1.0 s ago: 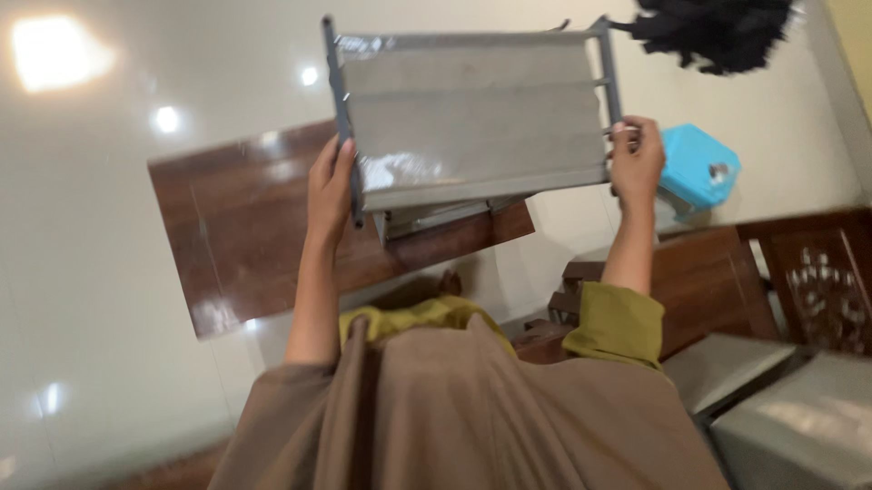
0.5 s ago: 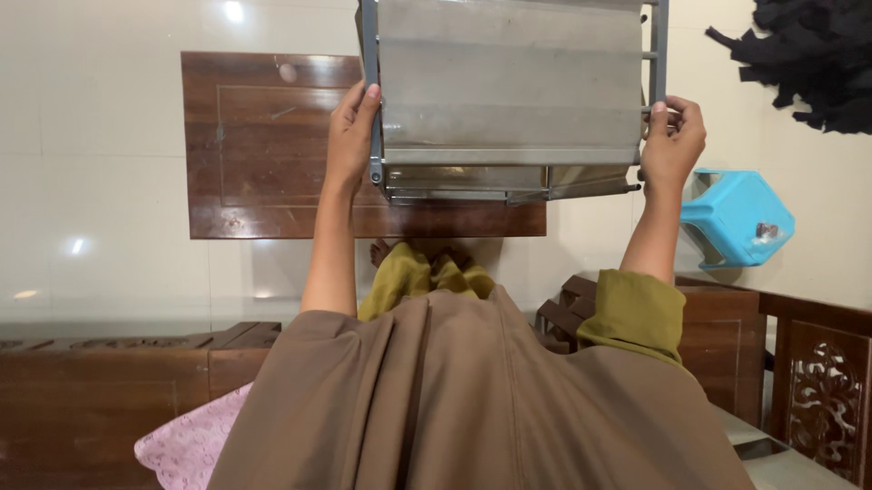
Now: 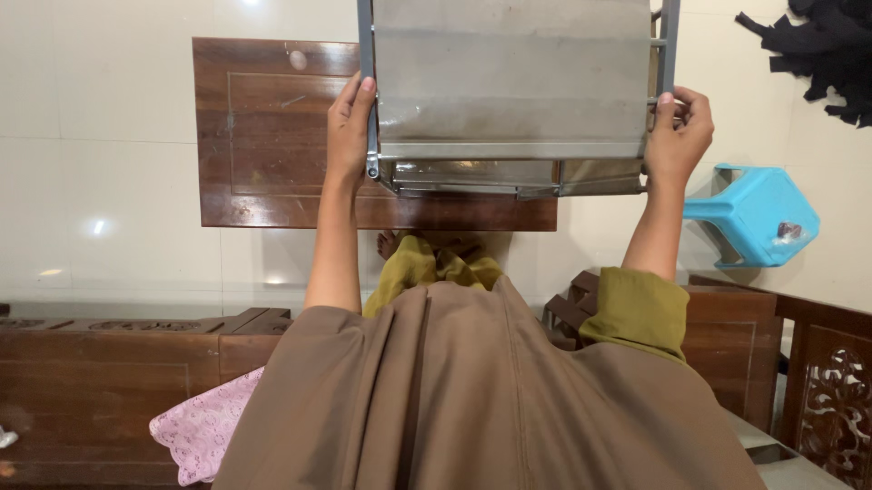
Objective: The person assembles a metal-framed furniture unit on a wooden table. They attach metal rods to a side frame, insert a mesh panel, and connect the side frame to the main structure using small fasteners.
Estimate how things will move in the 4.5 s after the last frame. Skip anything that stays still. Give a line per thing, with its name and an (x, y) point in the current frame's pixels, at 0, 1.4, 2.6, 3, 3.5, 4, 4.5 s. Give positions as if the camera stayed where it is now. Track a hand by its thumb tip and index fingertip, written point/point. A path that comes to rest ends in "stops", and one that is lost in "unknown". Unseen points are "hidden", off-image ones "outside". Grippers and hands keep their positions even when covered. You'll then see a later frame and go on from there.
grey shelf panel with metal rods and side brackets: (515, 76) (494, 91) (489, 93) (494, 92) (507, 98) (507, 98) (497, 103)
left hand: (369, 81)/(380, 64) (359, 29)/outside (355, 18)/(359, 9) (358, 24)/(361, 13) (340, 6)/outside outside (676, 6)/(646, 19)
right hand: (666, 96)/(670, 93) (346, 6)/outside outside outside outside (695, 40)/(694, 15) (645, 43)/(648, 26)

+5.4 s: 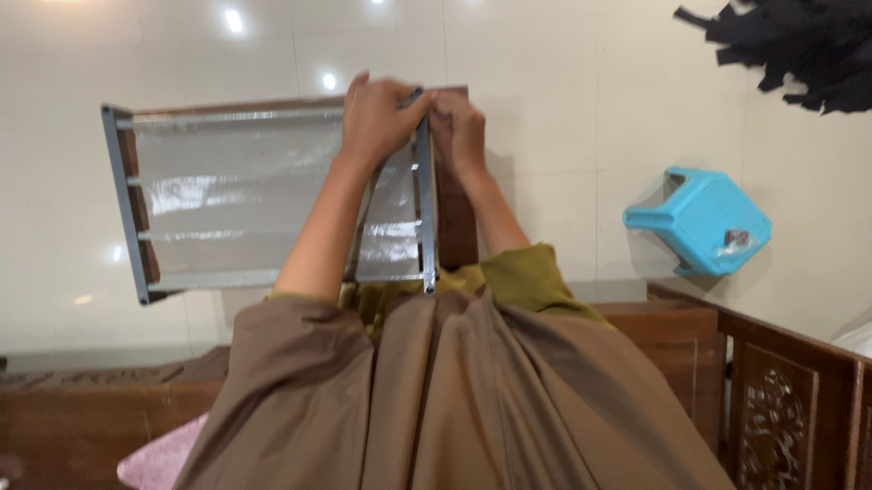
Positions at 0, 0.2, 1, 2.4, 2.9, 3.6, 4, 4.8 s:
left hand: (432, 94)/(414, 104) (440, 99)/(421, 66) (430, 280)/(436, 270) (418, 279)/(431, 265) (423, 280)/(431, 266) (428, 281)/(437, 267) (375, 262)/(391, 228) (222, 247)/(195, 209)
right hand: (427, 102)/(425, 93) (443, 129)/(440, 110) (441, 267)/(435, 256) (437, 273)/(441, 266) (432, 274)/(433, 263) (434, 274)/(438, 258) (394, 246)/(388, 211) (244, 245)/(255, 198)

